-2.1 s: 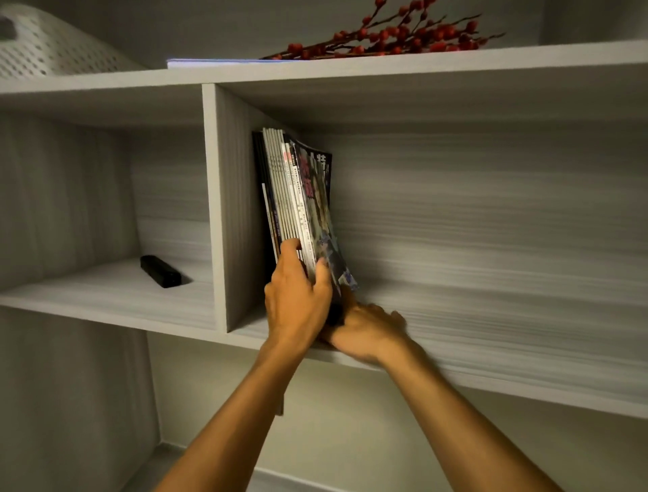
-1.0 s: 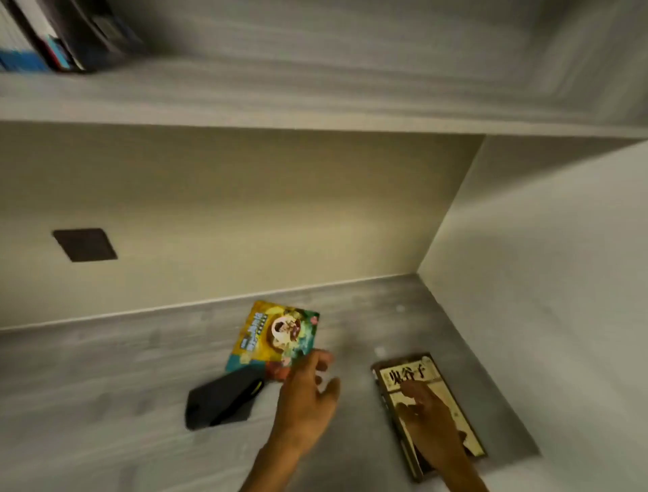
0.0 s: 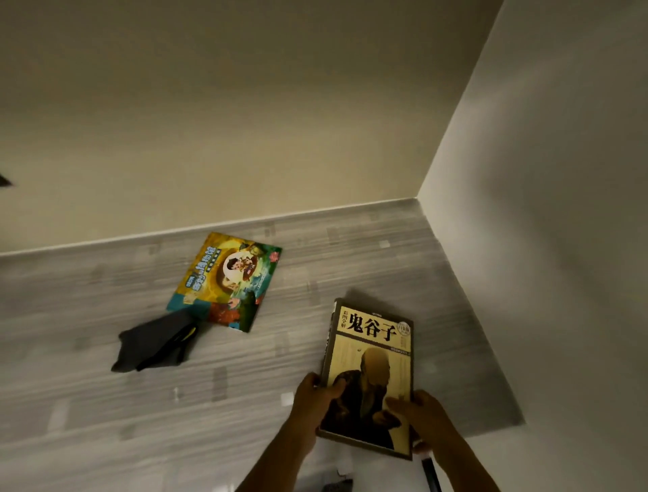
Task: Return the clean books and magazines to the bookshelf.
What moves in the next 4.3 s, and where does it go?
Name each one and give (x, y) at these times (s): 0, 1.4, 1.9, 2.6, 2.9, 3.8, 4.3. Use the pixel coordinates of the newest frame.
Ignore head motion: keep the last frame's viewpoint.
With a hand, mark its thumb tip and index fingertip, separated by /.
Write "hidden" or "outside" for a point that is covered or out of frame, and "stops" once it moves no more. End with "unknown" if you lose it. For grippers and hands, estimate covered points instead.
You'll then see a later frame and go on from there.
yellow and teal children's book: (227, 281) (227, 281) (227, 281) (227, 281) (227, 281) (227, 266) (230, 269)

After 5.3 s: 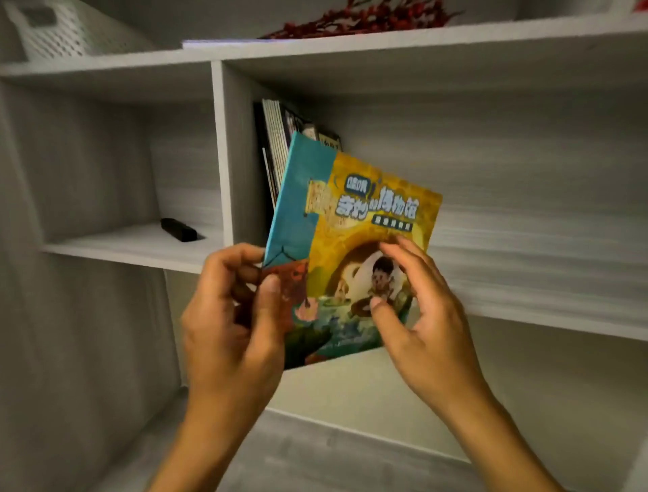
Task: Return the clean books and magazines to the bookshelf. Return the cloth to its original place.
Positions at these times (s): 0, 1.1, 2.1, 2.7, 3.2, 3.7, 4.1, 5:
yellow and teal children's book: (346, 254) (326, 196) hidden hidden hidden hidden hidden hidden
left hand: (276, 277)/(272, 259) (303, 273)/(301, 261) outside outside outside outside outside outside
right hand: (372, 297)/(380, 242) (344, 274)/(348, 247) outside outside outside outside outside outside

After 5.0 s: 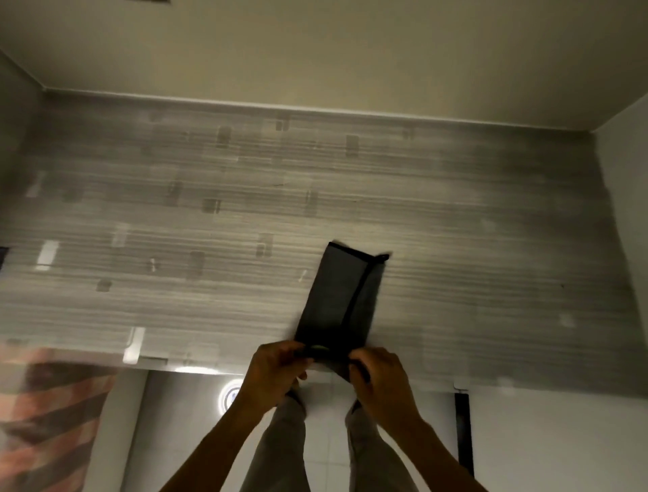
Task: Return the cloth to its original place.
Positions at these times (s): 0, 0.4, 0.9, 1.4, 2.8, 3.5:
dark gray cloth: (341, 304) (344, 293) (349, 276) (365, 270) (590, 148) (600, 136)
left hand: (309, 363)/(312, 354) (316, 303)/(304, 294) (324, 296)/(326, 276) (343, 268)/(338, 262) (460, 232)/(469, 179) (460, 231)/(467, 183)
right hand: (349, 364)/(347, 357) (338, 348)/(343, 325) (365, 285)/(363, 281) (385, 279)/(408, 258) (587, 159)/(614, 167) (557, 160)/(573, 145)

